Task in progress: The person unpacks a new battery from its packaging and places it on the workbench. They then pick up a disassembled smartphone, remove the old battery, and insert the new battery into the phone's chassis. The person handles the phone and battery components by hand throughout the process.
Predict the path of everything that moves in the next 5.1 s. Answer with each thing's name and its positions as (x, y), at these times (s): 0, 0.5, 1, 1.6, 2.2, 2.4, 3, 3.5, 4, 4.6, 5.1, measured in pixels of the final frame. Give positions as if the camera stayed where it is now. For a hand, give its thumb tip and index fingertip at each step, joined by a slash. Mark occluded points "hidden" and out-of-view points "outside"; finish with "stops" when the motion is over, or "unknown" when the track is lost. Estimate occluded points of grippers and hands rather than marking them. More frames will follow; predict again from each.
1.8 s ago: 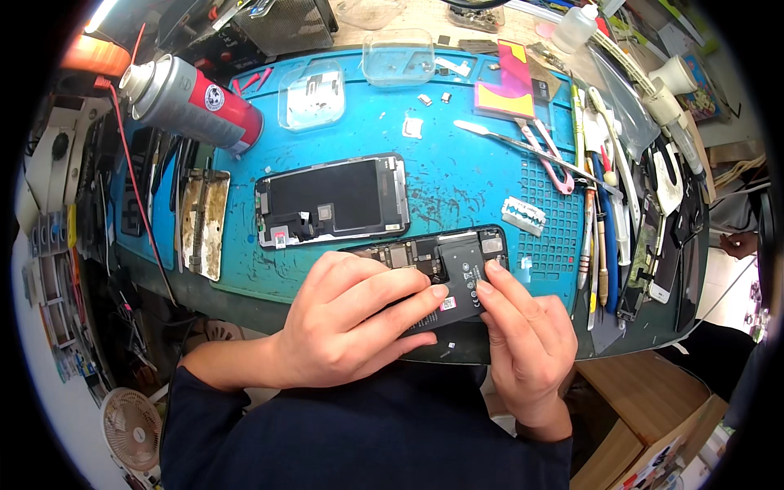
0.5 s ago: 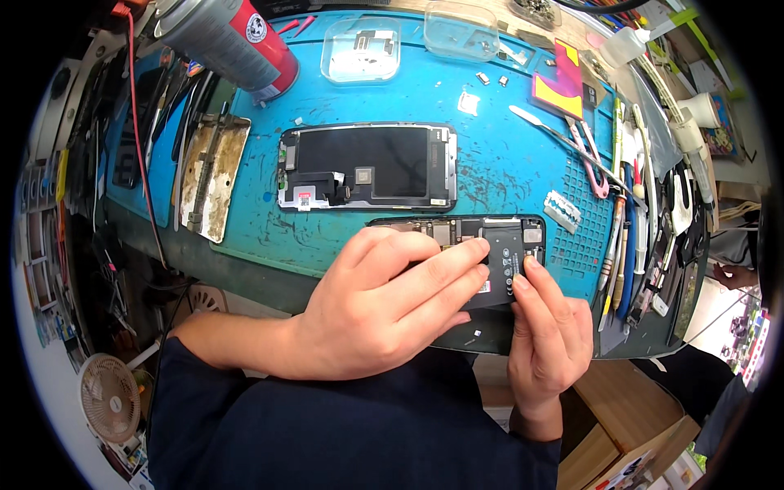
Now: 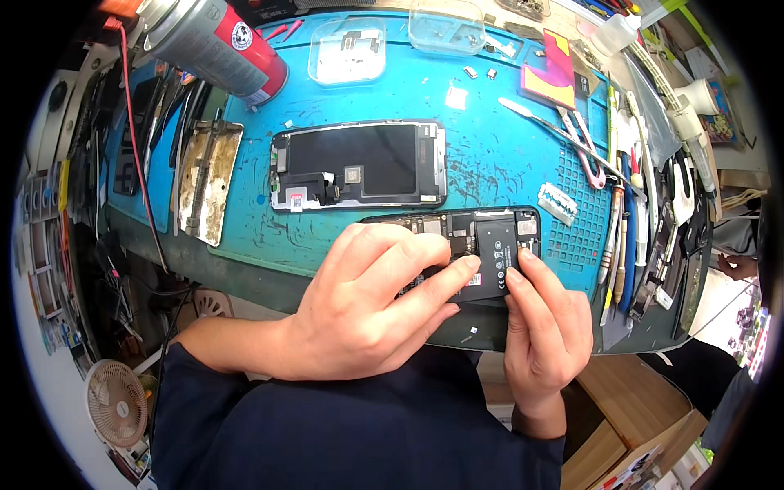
black L-shaped phone battery: (480, 276) (481, 276) (481, 275) (472, 274) (464, 316) (469, 344) (454, 336) (446, 349) (451, 347) (456, 329) (434, 306)
left hand: (428, 307)/(470, 264) (426, 304)/(469, 256) (433, 302)/(479, 244) (433, 305)/(473, 221) (440, 347)/(448, 292) (442, 373)/(459, 275) (452, 321)/(474, 276) (445, 332)/(479, 260) (421, 366)/(473, 308) (409, 333)/(452, 273) (388, 328)/(397, 219)
right hand: (510, 293)/(516, 269) (511, 292)/(518, 271) (515, 293)/(521, 271) (508, 292)/(531, 265) (504, 317)/(508, 303) (505, 342)/(509, 336) (476, 338)/(521, 293) (471, 345)/(490, 307) (481, 351)/(488, 337) (488, 355)/(497, 331) (434, 358)/(489, 282)

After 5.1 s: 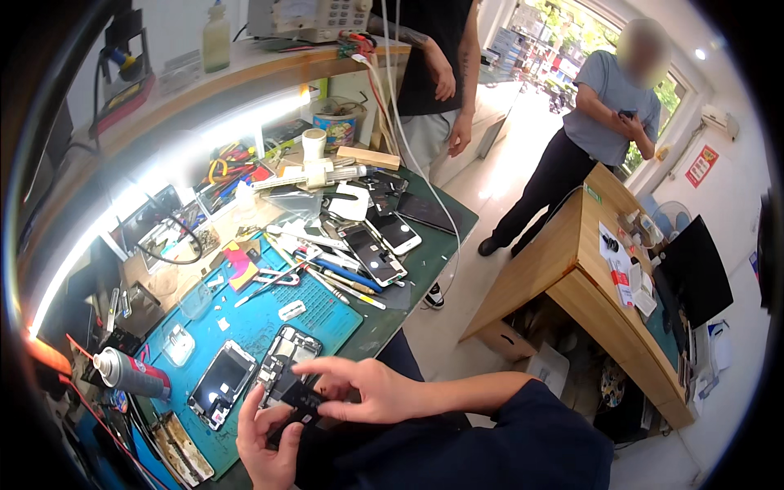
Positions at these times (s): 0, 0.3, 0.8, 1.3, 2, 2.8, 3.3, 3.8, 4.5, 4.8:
black L-shaped phone battery: (299, 397) (293, 396) (288, 396) (298, 380) (328, 368) (352, 358) (351, 361) (342, 365) (328, 383) (312, 401)
open smartphone chassis: (283, 364) (283, 364) (283, 364) (283, 364) (283, 364) (283, 364) (283, 364) (283, 364) (280, 391) (278, 390)
detached phone screen assembly: (222, 385) (222, 385) (222, 385) (222, 385) (222, 385) (221, 381) (244, 303) (258, 308) (254, 313) (254, 313)
left hand: (302, 426)/(253, 385) (306, 425)/(277, 409) (299, 423)/(273, 407) (312, 424)/(266, 395) (296, 419)/(255, 378) (229, 413)/(192, 362) (245, 340)/(215, 285) (264, 338)/(235, 283) (293, 434)/(240, 387) (269, 433)/(221, 404)
right hand: (327, 413)/(299, 366) (318, 388)/(306, 349) (322, 398)/(306, 381) (330, 377)/(318, 359) (342, 359)/(339, 339) (362, 358)/(356, 331) (365, 356)/(357, 332) (354, 363)/(348, 337) (342, 379)/(333, 355) (328, 394)/(317, 375)

